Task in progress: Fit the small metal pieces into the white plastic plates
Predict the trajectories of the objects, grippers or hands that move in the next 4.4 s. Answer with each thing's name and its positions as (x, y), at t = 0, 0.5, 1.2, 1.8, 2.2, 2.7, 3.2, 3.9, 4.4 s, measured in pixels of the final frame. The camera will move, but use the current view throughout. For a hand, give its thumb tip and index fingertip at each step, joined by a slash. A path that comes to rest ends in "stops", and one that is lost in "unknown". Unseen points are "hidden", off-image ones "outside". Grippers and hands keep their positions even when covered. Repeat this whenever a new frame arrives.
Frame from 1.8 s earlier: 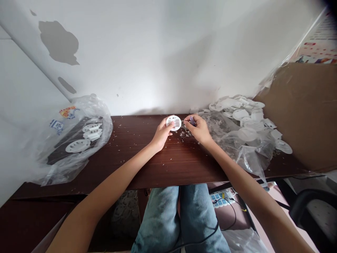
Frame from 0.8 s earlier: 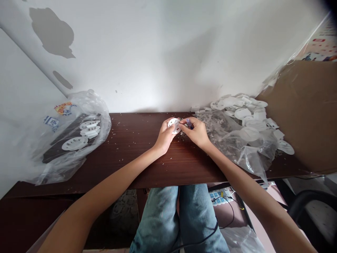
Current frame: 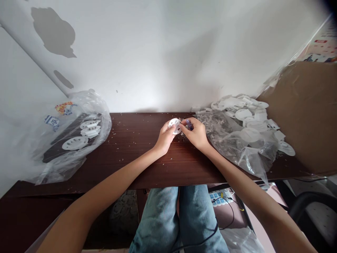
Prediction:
round white plastic plate: (175, 126) (176, 126) (178, 123) (178, 121) (178, 122) (178, 120) (177, 124) (178, 119) (173, 122)
left hand: (177, 124)/(177, 120) (176, 126)/(176, 120) (173, 120)/(179, 121) (180, 126)/(180, 124) (179, 127)/(178, 126) (165, 115)/(165, 118) (178, 127)/(177, 126) (167, 116)/(177, 123) (178, 125)/(178, 125)

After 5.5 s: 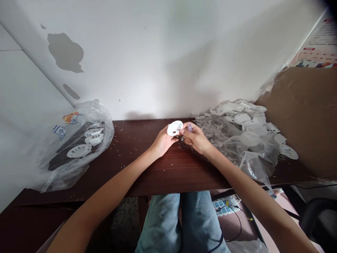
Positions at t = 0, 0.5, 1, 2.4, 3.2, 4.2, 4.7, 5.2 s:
round white plastic plate: (175, 128) (170, 129) (171, 132) (170, 133) (169, 132) (170, 131) (172, 132) (175, 132)
small purple-handled screwdriver: (191, 134) (184, 132) (183, 135) (181, 137) (178, 136) (183, 133) (181, 132) (190, 123)
left hand: (175, 127)/(177, 126) (177, 129)/(176, 127) (175, 134)/(173, 127) (174, 134)/(170, 129) (174, 132)/(170, 128) (174, 133)/(171, 127) (175, 134)/(173, 127) (172, 135)/(176, 133)
right hand: (181, 130)/(183, 129) (182, 134)/(183, 130) (180, 136)/(180, 134) (178, 136)/(178, 137) (178, 136)/(179, 138) (178, 133)/(179, 134) (179, 134)/(182, 138) (189, 121)/(188, 128)

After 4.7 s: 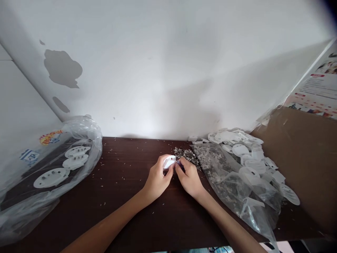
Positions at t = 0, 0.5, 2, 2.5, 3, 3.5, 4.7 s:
round white plastic plate: (169, 162) (172, 163) (184, 181) (185, 182) (185, 179) (185, 180) (185, 182)
small purple-handled screwdriver: (180, 163) (190, 155) (198, 162) stops
left hand: (172, 165)/(171, 156) (169, 166)/(174, 165) (179, 184)/(182, 181) stops
right hand: (177, 164)/(180, 170) (189, 153)/(188, 160) (205, 147)/(198, 163) (206, 147)/(199, 162) (211, 147)/(202, 161) (212, 147)/(203, 162) (209, 148)/(202, 165)

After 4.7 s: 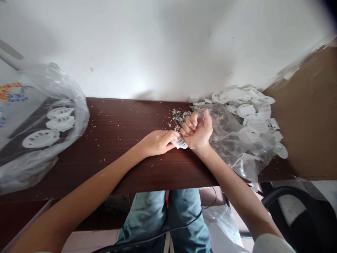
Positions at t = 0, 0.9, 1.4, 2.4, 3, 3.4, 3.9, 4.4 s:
right hand: (210, 105)/(199, 125) (216, 103)/(203, 122) (217, 105)/(201, 127) (214, 106)/(198, 126) (217, 105)/(202, 126) (213, 101)/(202, 124) (212, 102)/(200, 123) (213, 104)/(199, 126)

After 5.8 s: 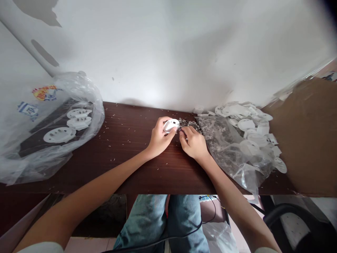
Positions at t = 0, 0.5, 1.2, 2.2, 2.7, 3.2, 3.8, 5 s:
round white plastic plate: (171, 126) (171, 126) (171, 126) (169, 124) (169, 124) (170, 125) (175, 131) (178, 134)
small purple-handled screwdriver: (182, 131) (182, 131) (181, 133) (197, 126) (197, 130) (199, 128) (198, 128) (197, 131)
left hand: (176, 129)/(172, 120) (176, 128)/(171, 120) (176, 129)/(172, 121) (175, 125)/(168, 119) (174, 127)/(168, 120) (174, 129)/(171, 121) (176, 134)/(179, 130) (178, 137)/(181, 131)
right hand: (181, 133)/(180, 133) (181, 133)/(181, 133) (181, 133)/(181, 135) (194, 122)/(196, 131) (193, 131)/(192, 133) (198, 129)/(194, 131) (195, 130)/(195, 134) (196, 133)/(197, 135)

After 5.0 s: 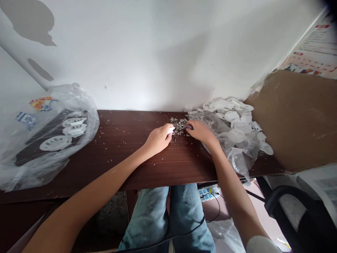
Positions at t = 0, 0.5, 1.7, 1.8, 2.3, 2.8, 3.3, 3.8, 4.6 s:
round white plastic plate: (170, 131) (171, 131) (175, 133) (176, 133) (177, 133) (178, 134) (179, 137) (180, 135) (180, 133)
small purple-handled screwdriver: (188, 126) (185, 129) (183, 123) (182, 124) stops
left hand: (170, 133)/(172, 128) (168, 134)/(173, 131) (169, 134)/(174, 132) (169, 135)/(173, 133) (171, 135)/(174, 133) (171, 135)/(174, 133) (173, 138)/(176, 136) (172, 136)/(176, 133) (173, 136)/(176, 133)
right hand: (187, 128)/(188, 130) (184, 131)/(185, 133) (180, 125)/(180, 125) (178, 127)/(177, 127) (178, 129)/(176, 128) (179, 130)/(179, 122) (180, 132)/(178, 126) (179, 126)/(179, 127) (177, 129)/(178, 129)

